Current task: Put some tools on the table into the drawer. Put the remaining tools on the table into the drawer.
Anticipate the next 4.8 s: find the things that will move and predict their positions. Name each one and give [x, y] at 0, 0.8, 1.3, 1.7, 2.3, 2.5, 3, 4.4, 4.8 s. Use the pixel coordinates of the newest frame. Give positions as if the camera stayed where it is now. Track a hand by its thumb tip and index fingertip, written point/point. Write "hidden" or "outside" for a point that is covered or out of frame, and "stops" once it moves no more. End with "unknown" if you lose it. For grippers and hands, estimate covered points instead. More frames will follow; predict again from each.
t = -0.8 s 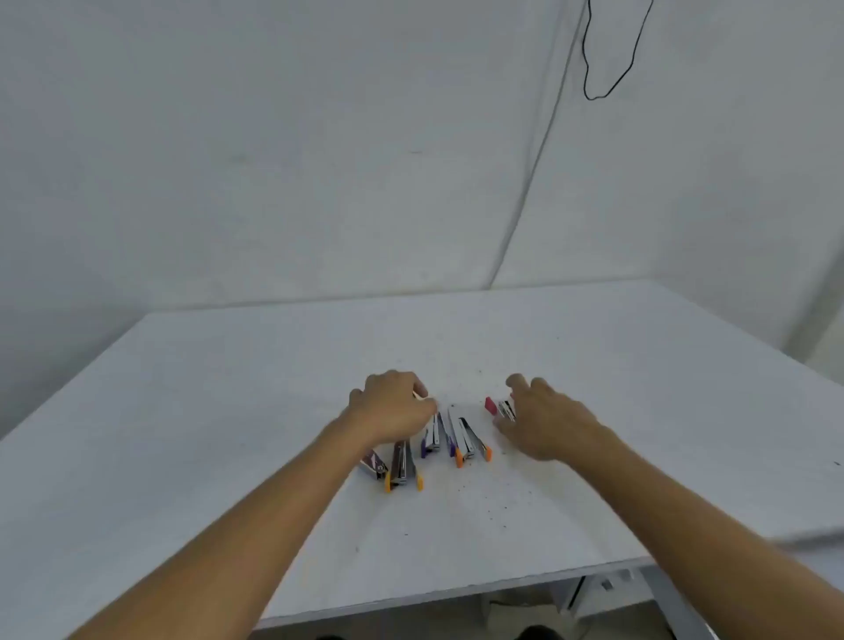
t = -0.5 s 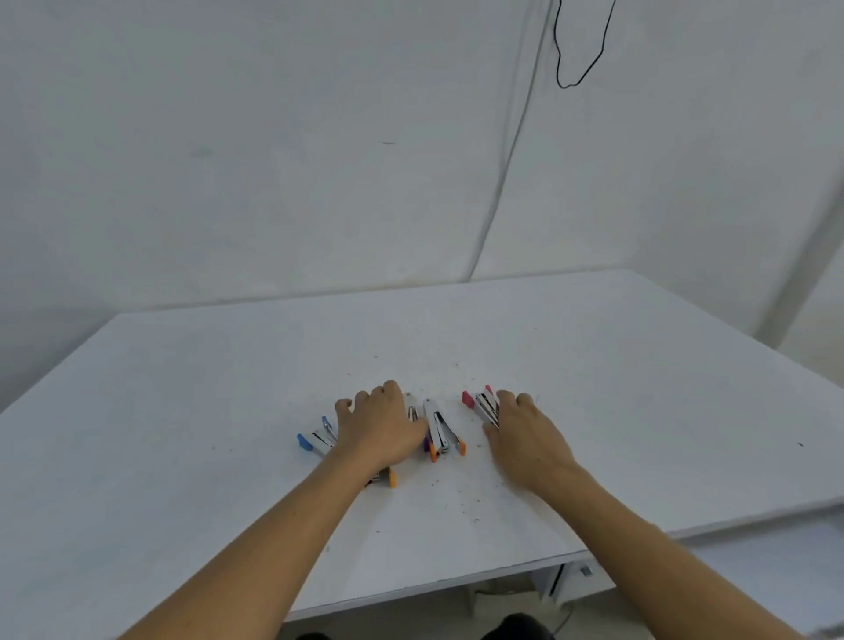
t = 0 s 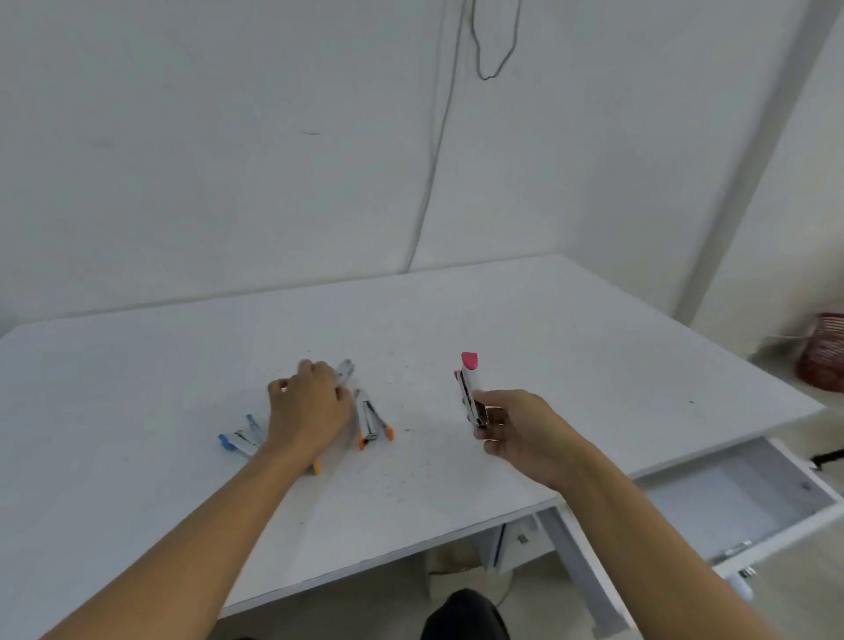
pink-tipped metal stapler: [471, 392] [724, 506] [669, 500] [682, 511] stops
purple-tipped metal stapler: [342, 377] [685, 540] [661, 531] [645, 525] [635, 529] stops
orange-tipped metal stapler: [371, 418] [371, 418] [371, 418] [371, 418] [371, 418] [371, 418] [383, 418] [721, 492] [716, 511]
yellow-tipped metal stapler: [314, 465] [314, 465] [314, 465] [314, 465] [314, 465] [321, 456] [337, 436] [636, 494] [672, 527]
left hand: [338, 381]/[330, 381] [696, 561]/[684, 530] [657, 535]/[642, 523] [659, 550]/[652, 523] [441, 454]/[458, 442] [333, 432]/[316, 410] [335, 442]/[325, 432] [687, 558]/[649, 516] [694, 553]/[664, 501]
right hand: [472, 402]/[464, 412] [756, 532]/[745, 525] [709, 522]/[718, 533] [724, 500]/[694, 489] [494, 428]/[481, 417] [397, 433]/[409, 419] [378, 424]/[395, 438] [729, 504]/[743, 497] [741, 507]/[738, 484]

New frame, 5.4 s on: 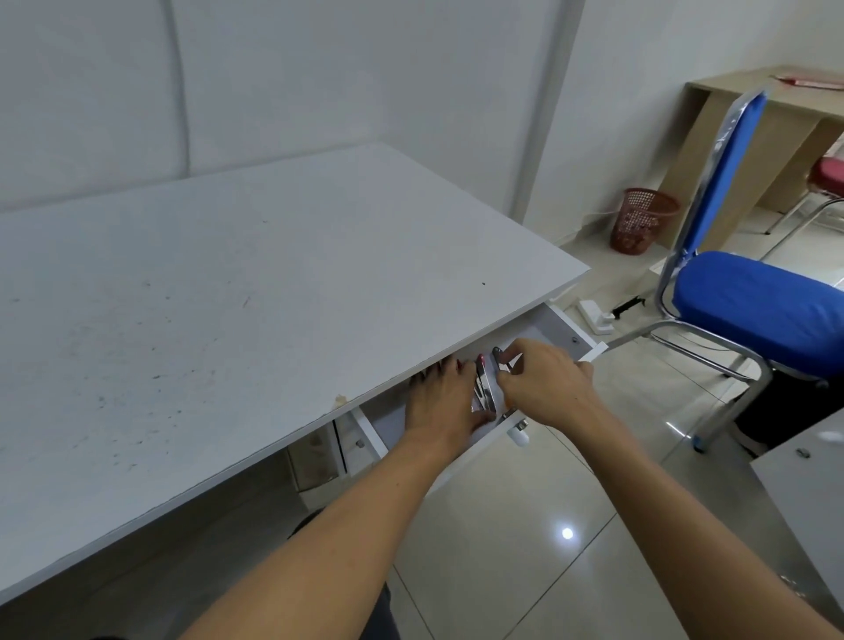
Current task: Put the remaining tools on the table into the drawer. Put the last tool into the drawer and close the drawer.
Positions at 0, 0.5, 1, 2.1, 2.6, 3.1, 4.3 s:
blue-tipped metal stapler: outside outside outside [203, 353] [530, 338] [520, 342] [508, 350]
left hand: [498, 405]/[472, 371] [449, 395]/[461, 392] [16, 453]/[29, 441] [162, 417]/[169, 408] [440, 349]/[444, 345] [448, 328]/[470, 327] [447, 350]/[447, 314]
right hand: [499, 354]/[502, 360] [468, 366]/[455, 357] [116, 431]/[102, 419] [176, 392]/[185, 356] [528, 356]/[526, 373] [539, 361]/[538, 360] [447, 429]/[521, 375]

